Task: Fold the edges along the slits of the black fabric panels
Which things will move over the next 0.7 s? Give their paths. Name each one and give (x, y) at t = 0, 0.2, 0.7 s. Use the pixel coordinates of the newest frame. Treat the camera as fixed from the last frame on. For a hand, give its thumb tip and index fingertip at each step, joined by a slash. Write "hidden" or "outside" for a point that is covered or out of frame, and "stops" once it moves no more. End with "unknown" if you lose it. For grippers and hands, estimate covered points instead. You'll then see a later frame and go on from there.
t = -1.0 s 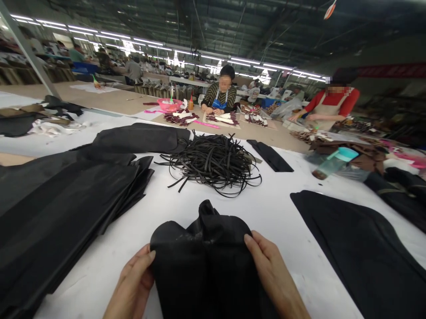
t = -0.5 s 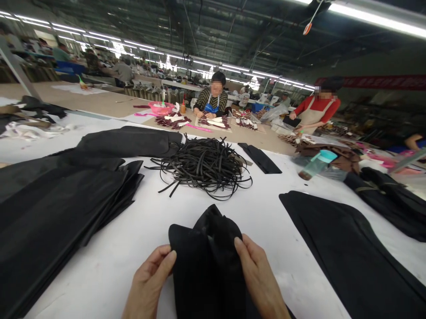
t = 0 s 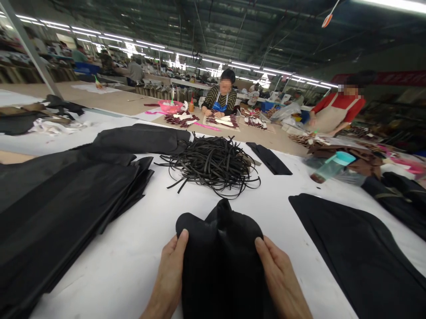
black fabric panel with a glue streak: (222, 269) (226, 277) (224, 281)
left hand: (189, 232)/(195, 231) (169, 231)/(170, 227) (156, 235)/(155, 227)
right hand: (261, 237)/(256, 243) (293, 233)/(289, 242) (301, 233)/(302, 245)

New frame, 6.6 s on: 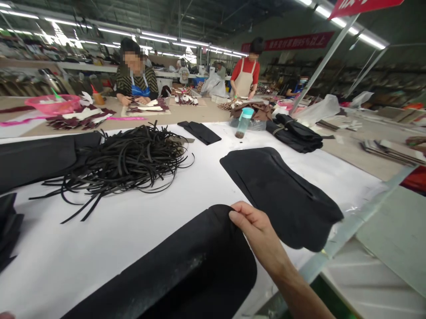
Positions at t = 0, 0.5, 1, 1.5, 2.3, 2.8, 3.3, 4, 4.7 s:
black fabric panel with a glue streak: (183, 279) (190, 260) (174, 267) (169, 276) (173, 273) (173, 278) (174, 284) (176, 278) (168, 285)
right hand: (230, 211)/(230, 223) (221, 206)/(221, 219) (209, 212)/(208, 227) (198, 210)/(205, 229) (199, 207)/(208, 229) (199, 208)/(206, 229) (203, 214)/(210, 229) (213, 214)/(223, 230) (206, 213)/(216, 228)

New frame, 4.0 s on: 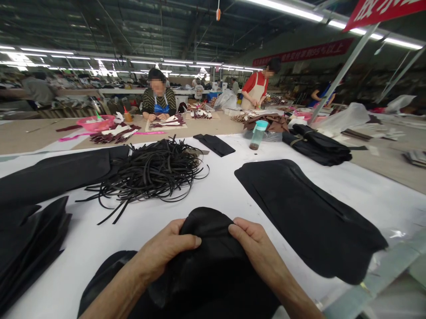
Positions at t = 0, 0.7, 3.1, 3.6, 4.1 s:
black fabric panel with a glue streak: (196, 284) (189, 290) (171, 285) (166, 288) (172, 301)
left hand: (203, 243)/(209, 235) (200, 269)/(202, 249) unknown
right hand: (230, 225)/(240, 242) (223, 224)/(233, 240) (251, 242)/(257, 259) (251, 245)/(256, 260) (249, 250)/(257, 258)

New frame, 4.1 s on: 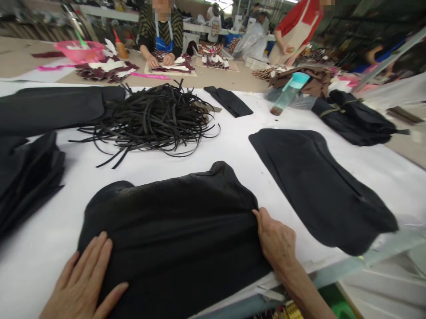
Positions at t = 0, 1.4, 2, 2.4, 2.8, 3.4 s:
black fabric panel with a glue streak: (174, 244) (184, 264) (177, 264) (175, 245) (176, 236) (178, 231)
left hand: (122, 278)/(112, 244) outside/(102, 273) (75, 217)/(83, 212) (96, 207)/(91, 221) (92, 206)/(100, 196) (103, 194)/(105, 197)

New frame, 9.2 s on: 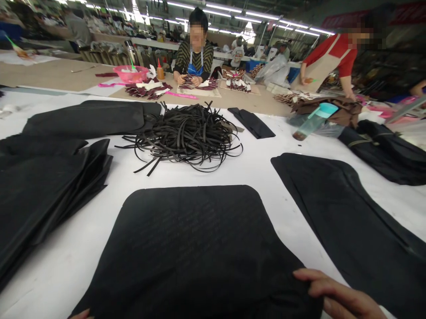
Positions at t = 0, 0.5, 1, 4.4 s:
black fabric panel with a glue streak: hidden (207, 257) (207, 250) (247, 117)

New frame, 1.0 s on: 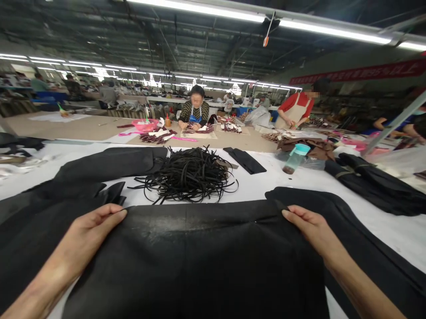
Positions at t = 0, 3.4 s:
black fabric panel with a glue streak: (203, 264) (238, 158)
right hand: (282, 211)/(286, 218) (239, 169)/(238, 165)

